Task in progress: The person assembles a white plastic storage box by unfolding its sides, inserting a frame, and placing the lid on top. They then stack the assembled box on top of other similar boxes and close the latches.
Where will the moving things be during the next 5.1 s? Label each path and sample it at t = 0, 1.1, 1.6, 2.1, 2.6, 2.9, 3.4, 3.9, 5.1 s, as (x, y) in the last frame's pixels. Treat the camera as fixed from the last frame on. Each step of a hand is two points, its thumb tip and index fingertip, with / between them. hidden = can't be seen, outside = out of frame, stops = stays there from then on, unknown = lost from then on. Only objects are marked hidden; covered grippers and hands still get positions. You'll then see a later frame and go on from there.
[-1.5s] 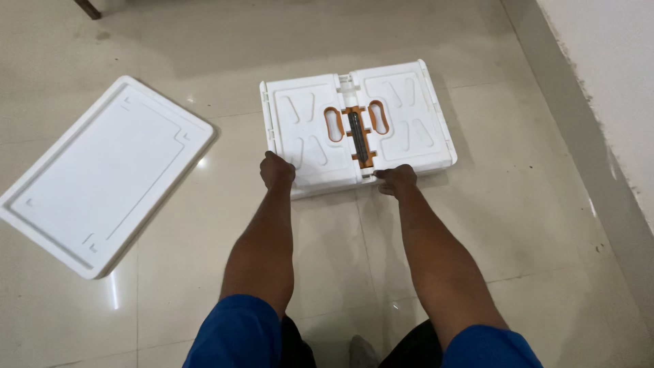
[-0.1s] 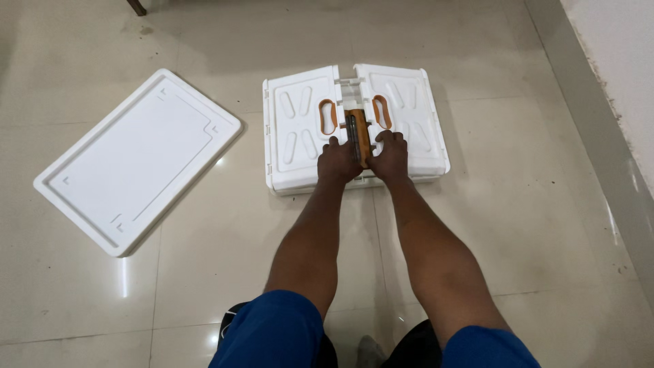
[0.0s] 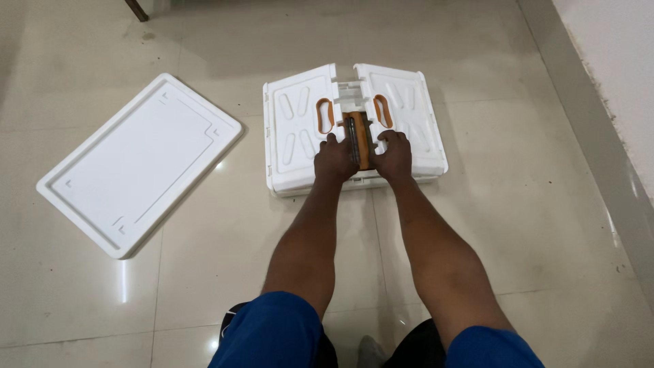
white foldable storage box: (355, 131) (340, 142) (342, 140) (351, 143) (344, 143) (356, 154) (361, 150) (358, 139) (355, 138)
left hand: (359, 159)/(351, 145) (228, 131)/(229, 119) (250, 114)/(253, 99) (301, 143)/(296, 127) (326, 159)/(316, 144) (339, 167)/(330, 150) (333, 167)/(327, 144) (315, 130)/(315, 104) (234, 115)/(237, 121)
right hand: (370, 152)/(381, 138) (477, 123)/(484, 117) (477, 118)/(490, 112) (410, 139)/(411, 131) (351, 146)/(358, 133) (341, 149)/(350, 126) (343, 146)/(353, 115) (344, 136)/(351, 103) (361, 151)/(357, 137)

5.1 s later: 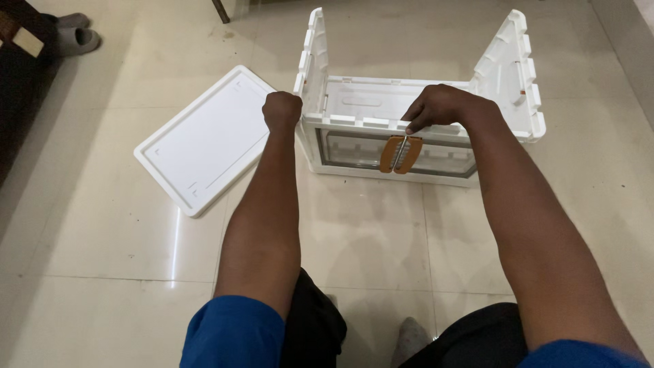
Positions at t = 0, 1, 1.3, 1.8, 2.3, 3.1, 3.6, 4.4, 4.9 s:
white foldable storage box: (404, 123) (408, 121) (408, 121) (410, 114) (410, 112) (408, 120) (413, 117) (414, 116) (412, 101)
left hand: (290, 98)/(292, 105) (311, 92)/(300, 88) (303, 89)/(295, 82) (332, 89)/(289, 104) (338, 92)/(299, 97) (370, 101)/(327, 81) (375, 95)/(352, 76) (368, 95)/(358, 71) (344, 94)/(344, 78)
right hand: (410, 134)/(407, 121) (410, 135)/(409, 121) (405, 129)/(407, 121) (541, 93)/(554, 76) (533, 115)/(544, 101) (513, 141)/(517, 148) (464, 173)/(473, 176) (416, 183)/(419, 182) (346, 141)/(349, 134)

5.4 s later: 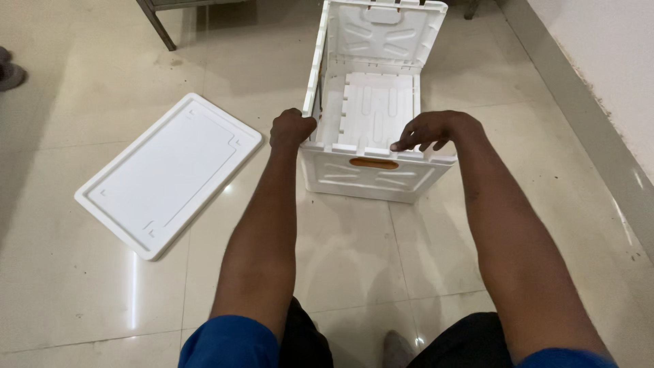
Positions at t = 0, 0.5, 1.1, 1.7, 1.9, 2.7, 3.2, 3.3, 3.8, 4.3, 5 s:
white foldable storage box: (372, 110) (369, 111) (368, 110) (377, 114) (373, 115) (361, 117) (359, 113) (362, 115) (377, 128) (382, 126) (375, 127)
left hand: (308, 125)/(301, 121) (299, 130)/(298, 135) (279, 116)/(256, 112) (285, 107)/(270, 105) (280, 116)/(274, 111) (275, 129)/(260, 93) (283, 101)/(261, 71) (293, 90)/(277, 60) (280, 109)/(279, 94) (284, 114)/(280, 98) (276, 111)/(268, 101)
right hand: (394, 152)/(405, 146) (407, 172)/(410, 159) (330, 179)/(347, 174) (280, 141)/(286, 151) (273, 140)/(272, 144) (464, 120)/(468, 112) (463, 110)/(476, 92) (444, 108)/(449, 92) (348, 152)/(354, 135) (329, 153)/(343, 132) (320, 136)/(332, 124)

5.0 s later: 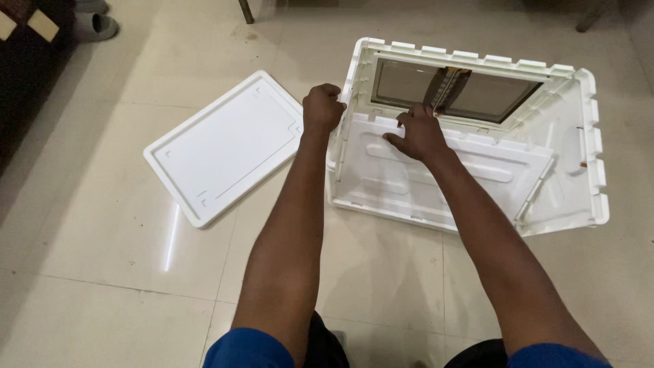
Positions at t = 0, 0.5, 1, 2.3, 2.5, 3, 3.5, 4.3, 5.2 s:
white foldable storage box: (455, 138) (458, 117) (458, 109) (462, 127) (458, 127) (458, 147) (465, 149) (458, 123) (465, 134)
left hand: (346, 103)/(340, 90) (334, 110)/(330, 114) (331, 107)/(325, 111) (368, 85)/(362, 77) (435, 103)/(431, 94) (498, 209)/(509, 198) (515, 205)/(514, 194) (348, 95)/(342, 99) (350, 90)/(344, 93)
right hand: (388, 137)/(402, 125) (391, 139)/(401, 124) (383, 154)/(395, 139) (486, 116)/(497, 112) (563, 132)/(571, 135) (598, 218)/(607, 228) (599, 226)/(611, 238) (585, 177)/(592, 161) (619, 165)/(638, 170)

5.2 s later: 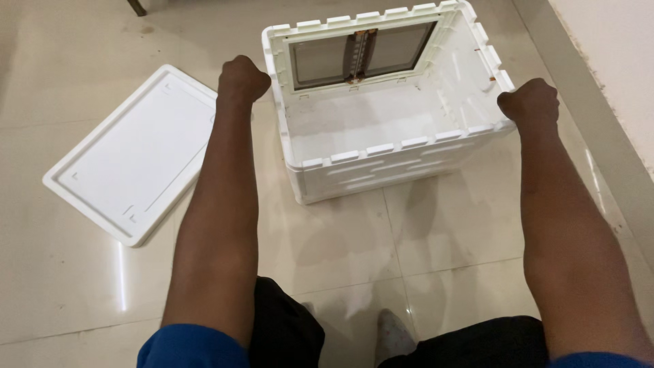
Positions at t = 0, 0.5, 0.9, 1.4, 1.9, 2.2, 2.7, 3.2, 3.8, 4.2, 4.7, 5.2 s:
white foldable storage box: (376, 102) (373, 99) (365, 103) (366, 113) (345, 107) (334, 114) (352, 117) (366, 121) (382, 115) (378, 113) (373, 108) (365, 102)
left hand: (258, 83)/(254, 87) (271, 82)/(252, 44) (268, 104)/(256, 80) (258, 87)/(254, 74) (227, 91)/(225, 90) (235, 125)/(232, 126) (277, 148)/(271, 155) (318, 168)/(309, 176) (284, 88)/(297, 126) (265, 94)/(277, 114) (260, 88)/(271, 104) (253, 87)/(264, 102)
right hand: (508, 100)/(524, 102) (484, 110)/(498, 116) (498, 92)/(504, 93) (488, 81)/(506, 63) (430, 63)/(450, 60) (407, 64)/(411, 58) (419, 82)/(435, 80) (414, 85)/(441, 56) (319, 205)/(341, 163) (319, 230)/(333, 168) (327, 222)/(329, 172) (352, 206)/(343, 160)

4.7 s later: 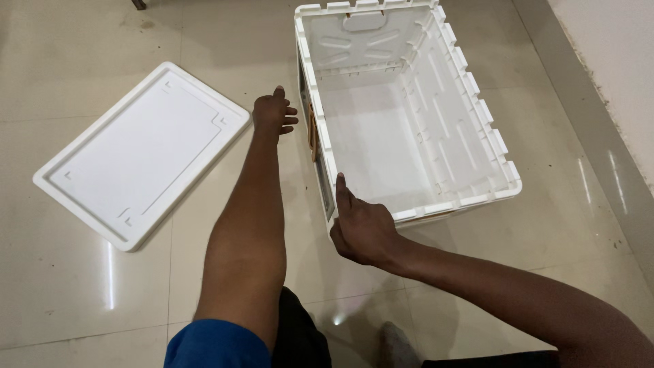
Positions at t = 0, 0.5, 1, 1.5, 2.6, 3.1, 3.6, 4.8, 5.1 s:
white foldable storage box: (394, 118) (385, 111) (379, 89) (389, 88) (403, 86) (412, 80) (405, 81) stops
white rectangular plastic lid: (143, 155) (143, 155) (143, 155) (143, 155) (143, 155) (143, 155) (143, 155) (143, 155) (127, 100)
left hand: (279, 88)/(287, 104) (273, 85)/(280, 101) (258, 79)/(247, 99) (276, 67)/(252, 66) (305, 99)/(296, 85) (308, 90)/(298, 79) (269, 76)/(279, 102) (182, 163)/(183, 161) (195, 169)/(184, 159)
right hand: (339, 226)/(344, 177) (363, 212)/(359, 165) (460, 174)/(438, 141) (495, 127)/(527, 111) (503, 140)/(511, 113) (515, 124)/(529, 117) (400, 147)/(401, 150) (256, 149)/(259, 149) (258, 150)/(261, 153)

